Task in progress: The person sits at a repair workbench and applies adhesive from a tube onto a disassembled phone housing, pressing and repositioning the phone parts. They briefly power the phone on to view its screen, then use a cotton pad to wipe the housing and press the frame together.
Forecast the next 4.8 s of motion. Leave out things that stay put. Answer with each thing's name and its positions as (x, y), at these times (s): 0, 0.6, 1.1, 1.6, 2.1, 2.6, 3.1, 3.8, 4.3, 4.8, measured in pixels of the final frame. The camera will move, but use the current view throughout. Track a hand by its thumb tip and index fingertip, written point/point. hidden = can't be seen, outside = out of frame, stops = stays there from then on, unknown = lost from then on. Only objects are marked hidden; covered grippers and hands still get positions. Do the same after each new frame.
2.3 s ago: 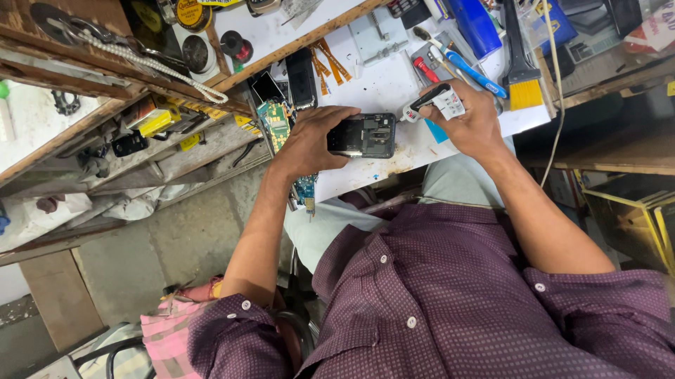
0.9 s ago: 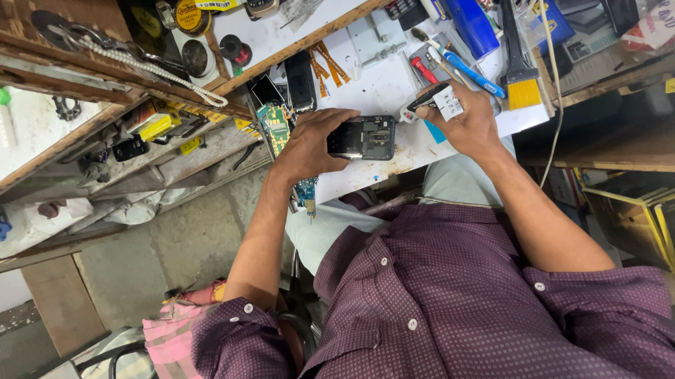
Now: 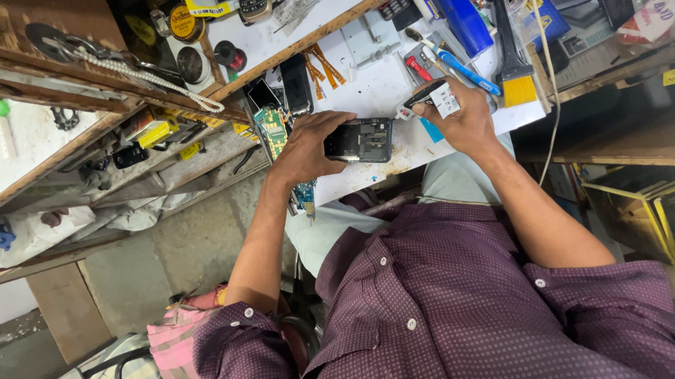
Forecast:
black disassembled smartphone: (354, 140) (379, 136) (389, 134) (404, 132) (393, 135) (391, 132) (388, 137) (392, 134) (397, 132) (406, 133)
black and white adhesive tube: (428, 100) (456, 97) (474, 91) (584, 51) (492, 102) (477, 103) (472, 107) (474, 103) (510, 88) (494, 130)
left hand: (340, 167)/(352, 115) (366, 165)/(378, 111) (376, 162)/(388, 108) (391, 162)/(402, 107) (381, 164)/(392, 109) (380, 161)/(389, 107) (377, 167)/(387, 113) (381, 162)/(391, 109) (385, 162)/(396, 109) (395, 164)/(408, 108)
right hand: (413, 109)/(420, 93) (440, 109)/(448, 91) (462, 102)/(466, 85) (563, 45)/(585, 27) (475, 108)/(486, 95) (461, 109)/(472, 94) (456, 112)/(468, 99) (458, 110)/(470, 95) (496, 88)/(504, 78) (480, 143)/(454, 108)

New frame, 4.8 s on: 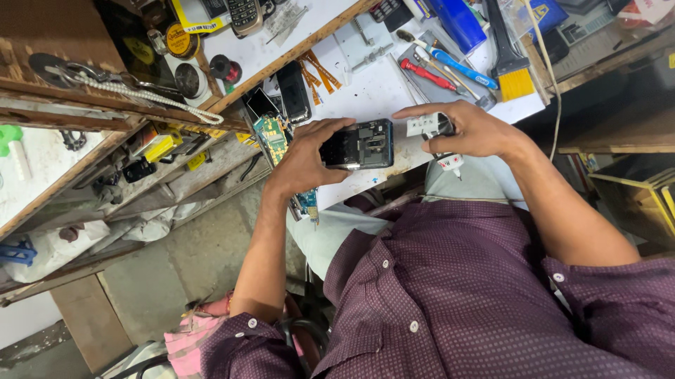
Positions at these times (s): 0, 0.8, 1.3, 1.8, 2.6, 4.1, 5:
black disassembled smartphone: (352, 145) (353, 152) (354, 152) (331, 163) (281, 168) (268, 188) (278, 183)
black and white adhesive tube: (439, 137) (436, 143) (442, 140) (441, 103) (373, 143) (318, 184) (349, 164)
left hand: (345, 176)/(352, 120) (347, 183)/(354, 128) (346, 184)/(353, 128) (325, 185)/(327, 139) (279, 187)/(282, 156) (270, 200)/(267, 173) (277, 196)/(277, 170)
right hand: (427, 151)/(399, 117) (425, 157)/(397, 129) (436, 153)/(411, 128) (434, 104)/(430, 90) (354, 147)/(361, 125) (306, 181)/(309, 170) (329, 166)/(340, 150)

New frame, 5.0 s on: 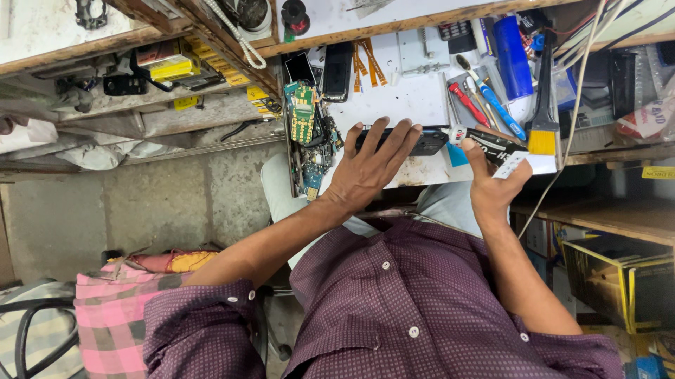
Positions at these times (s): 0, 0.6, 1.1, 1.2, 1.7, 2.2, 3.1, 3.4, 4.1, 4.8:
black and white adhesive tube: (489, 147) (490, 145) (491, 146) (491, 145) (497, 144) (501, 143) (506, 143) (506, 144) (502, 144) (496, 142)
right hand: (467, 142)/(481, 131) (466, 139)/(480, 129) (466, 139)/(482, 127) (468, 140)/(483, 128) (473, 139)/(487, 129) (477, 138)/(491, 127) (482, 137)/(497, 127) (483, 138)/(497, 128) (479, 138)/(493, 128) (473, 136)/(489, 127)

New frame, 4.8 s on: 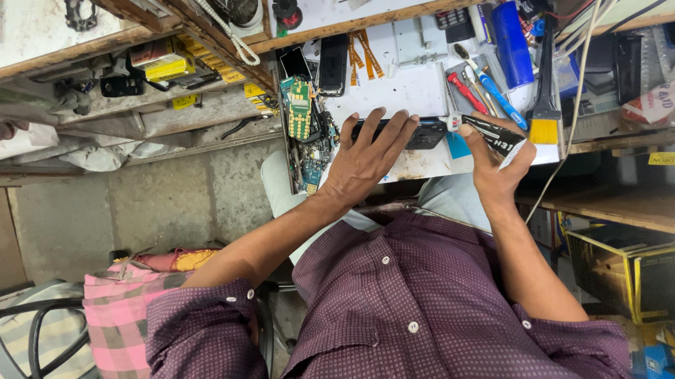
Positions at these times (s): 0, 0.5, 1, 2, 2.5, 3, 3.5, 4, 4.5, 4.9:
black and white adhesive tube: (488, 135) (484, 134) (478, 132) (473, 132) (470, 132) (476, 132) (478, 132) (477, 132) (484, 132) (489, 133)
right hand: (464, 130)/(481, 120) (460, 130)/(474, 119) (455, 128)/(466, 118) (449, 127)/(460, 117) (447, 128)/(457, 117) (454, 128)/(463, 116) (453, 127)/(465, 116) (454, 127)/(464, 116) (462, 127)/(474, 116) (466, 129)/(477, 118)

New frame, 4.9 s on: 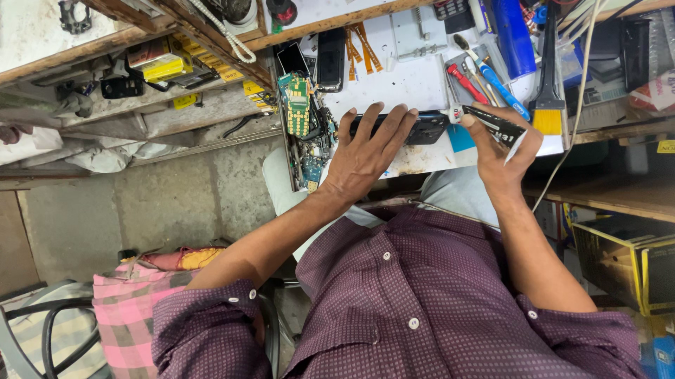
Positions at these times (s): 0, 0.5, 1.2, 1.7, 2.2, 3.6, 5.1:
black disassembled smartphone: (398, 128) (392, 129) (390, 129) (419, 151) (425, 154) (399, 102) (372, 117)
black and white adhesive tube: (489, 124) (591, 105) (530, 121) (467, 162) (466, 163) (422, 145) (488, 130)
left hand: (381, 142)/(410, 111) (378, 144)/(404, 112) (378, 148)/(402, 113) (415, 177)/(441, 144) (410, 165)/(450, 154) (399, 169)/(346, 93) (361, 160)/(330, 88)
right hand: (465, 120)/(477, 109) (591, 93)/(606, 70) (509, 111)/(506, 104) (483, 141)/(433, 142) (453, 170)/(425, 141) (399, 144)/(406, 101) (506, 123)/(509, 93)

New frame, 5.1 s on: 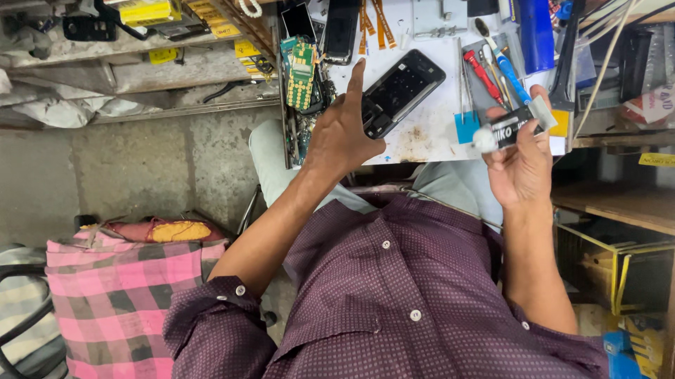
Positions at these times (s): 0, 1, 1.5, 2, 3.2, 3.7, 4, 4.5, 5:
black disassembled smartphone: (394, 97) (394, 100) (405, 104) (405, 111) (398, 110) stops
black and white adhesive tube: (513, 126) (493, 116) (475, 135) (449, 152) (468, 135) (477, 134) (481, 133) (466, 144) (459, 146)
left hand: (375, 143)/(354, 59) (376, 144)/(364, 68) (386, 148)/(372, 77) (386, 147)/(372, 82) (380, 148)/(364, 80) stops
right hand: (535, 120)/(539, 90) (517, 113)/(515, 91) (473, 140)/(479, 125) (445, 157)/(450, 141) (511, 136)/(479, 118) (486, 134)/(481, 123) (484, 140)/(483, 127) (462, 144)/(463, 129) (449, 149)/(456, 131)

